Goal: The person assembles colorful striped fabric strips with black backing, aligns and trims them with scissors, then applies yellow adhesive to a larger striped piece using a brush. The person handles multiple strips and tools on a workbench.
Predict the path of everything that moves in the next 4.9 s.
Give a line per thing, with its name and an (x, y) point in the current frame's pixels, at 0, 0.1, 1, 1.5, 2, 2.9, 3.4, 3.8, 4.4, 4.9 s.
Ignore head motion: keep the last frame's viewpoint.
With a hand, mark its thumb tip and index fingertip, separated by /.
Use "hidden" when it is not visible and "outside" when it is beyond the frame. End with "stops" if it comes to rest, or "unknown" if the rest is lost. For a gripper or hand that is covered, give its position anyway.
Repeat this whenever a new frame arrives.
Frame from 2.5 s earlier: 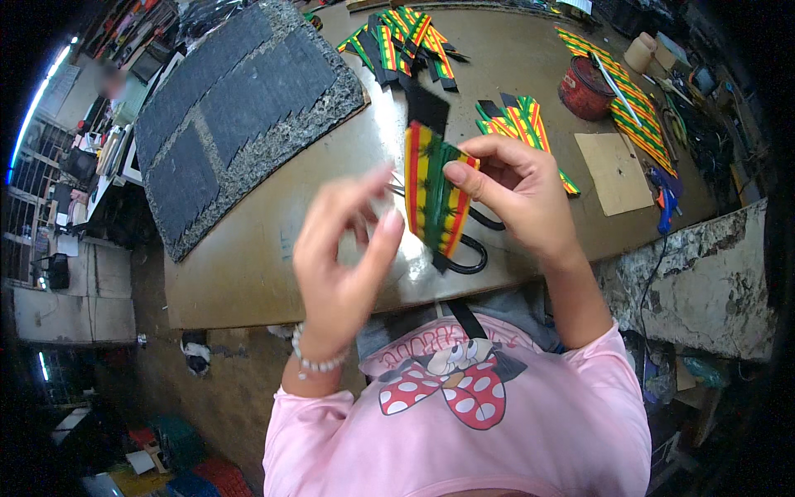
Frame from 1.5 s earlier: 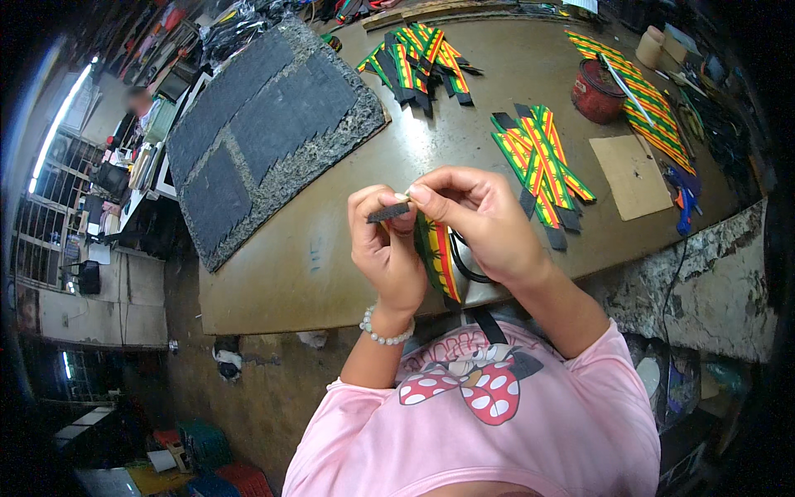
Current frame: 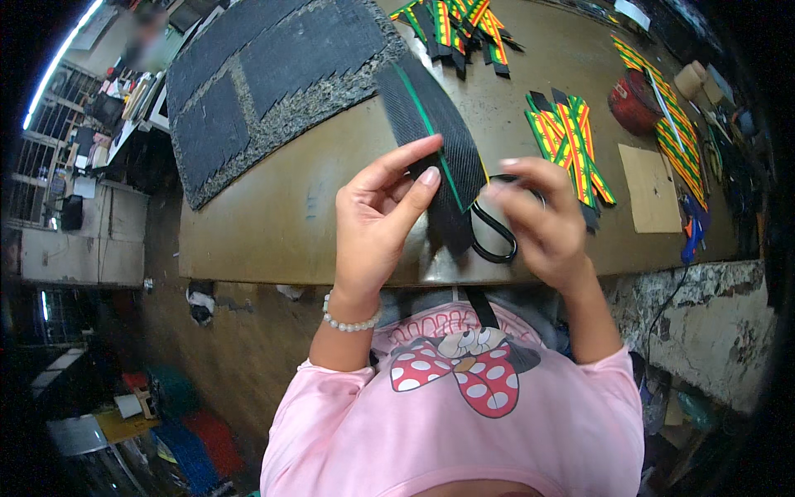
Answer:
striped strip with black backing: (420, 149) (397, 123) (381, 151) (385, 167) (388, 174) (392, 180) (396, 182) (398, 184) (404, 191) (409, 190)
striped strip with black backing: (450, 130) (425, 94) (407, 116) (404, 131) (404, 135) (411, 142) (416, 144) (419, 144) (427, 154) (431, 153)
black-handled scissors: (484, 214) (484, 214) (489, 254) (470, 259) (471, 262) (479, 268) (482, 273) (481, 281) stops
left hand: (436, 178)/(423, 128) (436, 178)/(421, 130) (431, 201)/(377, 125) (423, 206)/(371, 134) (416, 207)/(372, 134) (421, 213)/(375, 138) (427, 221)/(383, 142) (429, 224)/(384, 143) (432, 230)/(386, 147) (435, 229)/(393, 149)
right hand: (500, 215)/(493, 189) (504, 220)/(512, 186) (468, 332)/(494, 249) (475, 333)/(466, 274) (491, 319)/(462, 292) (475, 340)/(472, 291) (467, 333)/(481, 300) (492, 333)/(484, 311) (478, 336)/(458, 294) (466, 351)/(474, 307)

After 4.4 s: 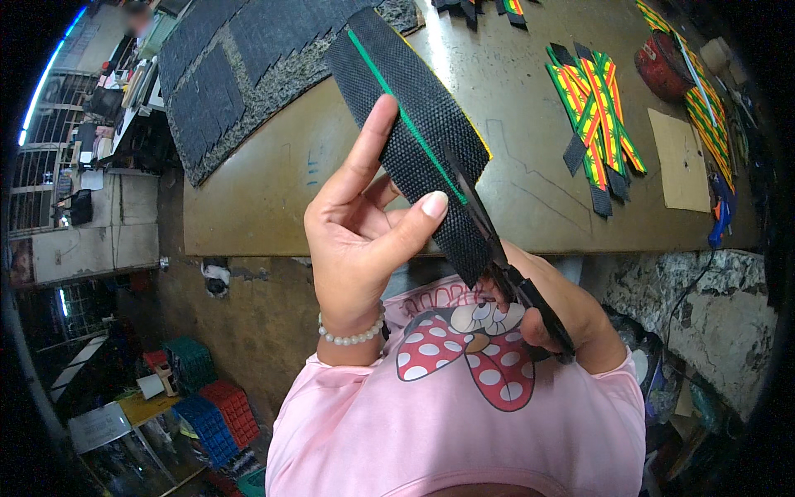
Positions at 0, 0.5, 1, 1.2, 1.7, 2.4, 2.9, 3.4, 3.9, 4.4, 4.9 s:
striped strip with black backing: (405, 152) (411, 150) (321, 141) (351, 135) (387, 190) (395, 220) (386, 202) (381, 193) (397, 136) (342, 222) (357, 193)
striped strip with black backing: (431, 106) (434, 105) (307, 78) (389, 122) (431, 217) (445, 240) (439, 218) (449, 195) (460, 140) (549, 127) (490, 126)
black-handled scissors: (499, 258) (500, 260) (504, 196) (498, 163) (491, 149) stops
left hand: (439, 198)/(382, 100) (444, 197)/(391, 102) (333, 159)/(279, 89) (350, 160)/(337, 129) (399, 192)/(395, 181) (409, 182)/(400, 167) (343, 164)/(344, 140) (343, 156)/(337, 121) (425, 166)/(424, 148) (323, 237)/(321, 205) (294, 193)/(304, 154)
right hand: (494, 323)/(473, 269) (480, 338)/(490, 284) (501, 252)/(523, 206) (497, 196)/(512, 144) (432, 159)/(415, 142) (422, 165)/(412, 166) (461, 96)/(425, 105) (435, 194)/(418, 201) (460, 151)/(437, 151) (557, 104)/(528, 96) (449, 187)/(433, 172)

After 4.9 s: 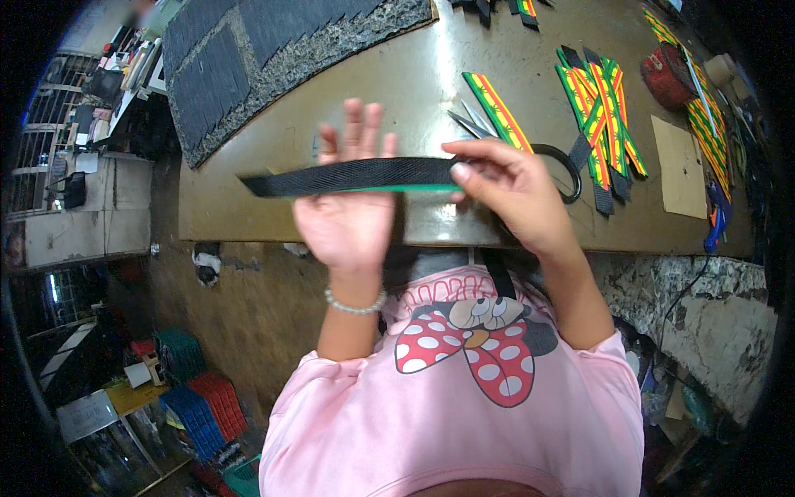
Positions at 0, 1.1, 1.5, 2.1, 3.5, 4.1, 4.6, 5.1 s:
striped strip with black backing: (366, 176) (422, 188) (416, 191) (412, 204) (425, 214) (428, 213) (426, 197) (429, 190)
left hand: (301, 173)/(315, 134) (386, 231)/(390, 210) (376, 229)/(375, 205) (398, 208)/(411, 155) (403, 213)/(433, 161) (385, 207)/(424, 161) (409, 248)/(420, 182) (433, 262)/(426, 210)
right hand: (460, 175)/(444, 160) (474, 170)/(478, 159) (455, 174)/(469, 138) (440, 220)/(417, 194) (442, 188)/(439, 176) (444, 193)/(441, 177) (440, 188)/(438, 171) (445, 149)/(468, 146)

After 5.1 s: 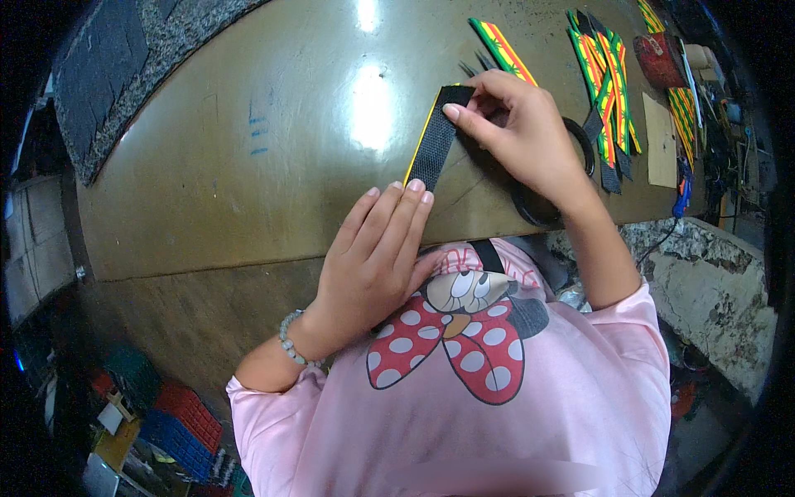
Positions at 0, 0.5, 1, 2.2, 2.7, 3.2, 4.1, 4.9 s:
striped strip with black backing: (425, 168) (421, 171) (428, 155) (414, 157) (413, 128) (491, 108) (442, 91) (481, 69)
striped strip with black backing: (512, 62) (512, 62) (512, 62) (512, 62) (524, 78) (509, 81) (466, 89) hidden
striped strip with black backing: hidden hidden hidden hidden hidden hidden (602, 78) (518, 41)
left hand: (434, 256)/(426, 196) (432, 258)/(426, 200) (443, 225)/(419, 180) (416, 236)/(403, 172) (404, 163)/(377, 147) (479, 88)/(488, 79) (444, 20)/(466, 33) outside/(501, 15)
right hand: (449, 114)/(473, 110) (447, 108)/(460, 101) (461, 120)/(473, 77) (442, 122)/(447, 95) (516, 69)/(531, 68) (517, 116)/(505, 119) (600, 81)/(604, 83) (548, 37)/(555, 17)

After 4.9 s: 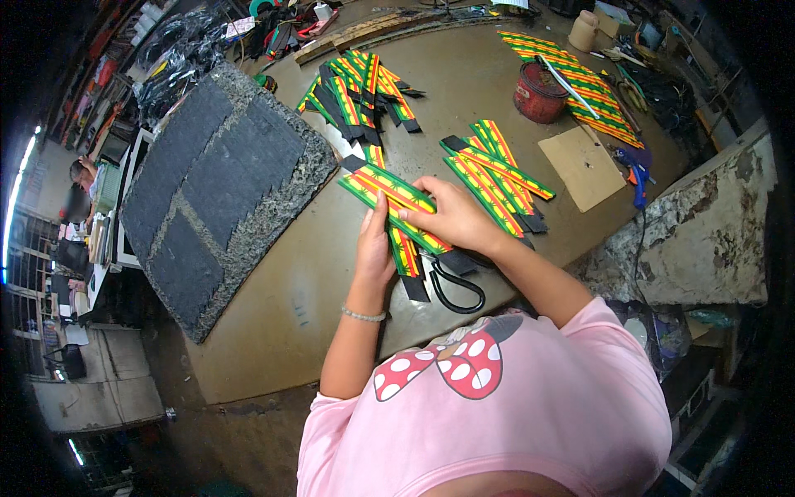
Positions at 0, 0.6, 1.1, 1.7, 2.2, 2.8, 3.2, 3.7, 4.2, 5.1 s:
bunch of striped strips: (497, 180) (497, 180) (497, 180) (493, 166) (461, 168) (469, 127) (382, 213) (355, 105) (347, 110) hidden
striped strip with black backing: (404, 209) (399, 233) (400, 235) hidden hidden hidden hidden hidden hidden hidden
striped strip with black backing: (499, 169) (490, 163) (520, 255) (387, 233) hidden hidden hidden hidden hidden hidden
wooden drawer: hidden hidden hidden hidden hidden hidden hidden hidden (327, 380) (336, 403)
left hand: (371, 194)/(395, 191) (397, 208)/(416, 195) (380, 198)/(413, 203) (377, 207)/(391, 194) (396, 194)/(423, 192) (374, 176)/(385, 188) (364, 191)/(385, 181) (283, 333)/(249, 345) (322, 378)/(327, 353) (353, 410)/(357, 386)
right hand: (408, 203)/(415, 175) (492, 174)/(489, 147) (534, 203)/(523, 199) (476, 188)/(497, 164) (476, 190)/(489, 172) (462, 143)/(464, 134) (381, 184)/(390, 152) (347, 120)/(351, 114) (306, 101)/(315, 70) (341, 384)/(317, 374)

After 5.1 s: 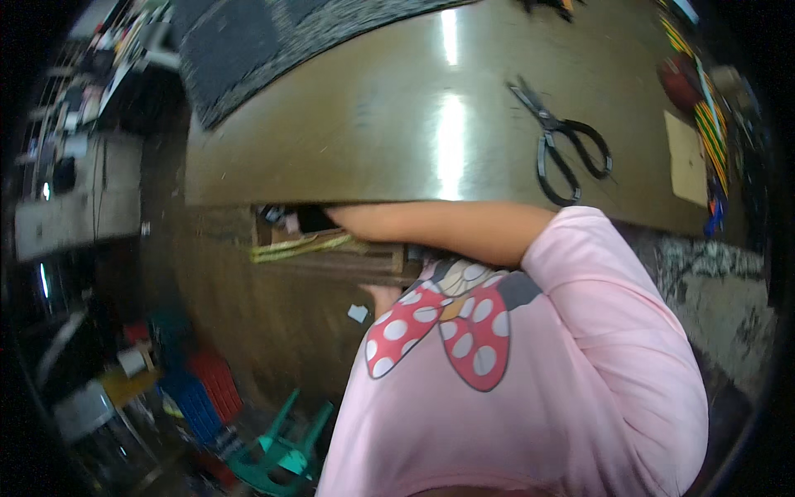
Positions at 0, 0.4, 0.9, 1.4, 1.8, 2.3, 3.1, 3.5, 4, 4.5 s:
left hand: (344, 265)/(359, 240) (340, 269)/(356, 247) (335, 273)/(351, 254) (333, 272)/(349, 256) (333, 278)/(347, 263) (301, 293)/(307, 282) (377, 215)/(362, 194) (367, 214)/(356, 204) (355, 217)/(352, 205) (339, 250)/(330, 207)
right hand: (346, 230)/(323, 209) (335, 250)/(307, 212) (377, 309)/(358, 305) (376, 313)/(366, 304) (379, 310)/(369, 307) (380, 309)/(367, 305) (391, 306)/(371, 300) (392, 301)/(373, 299) stops

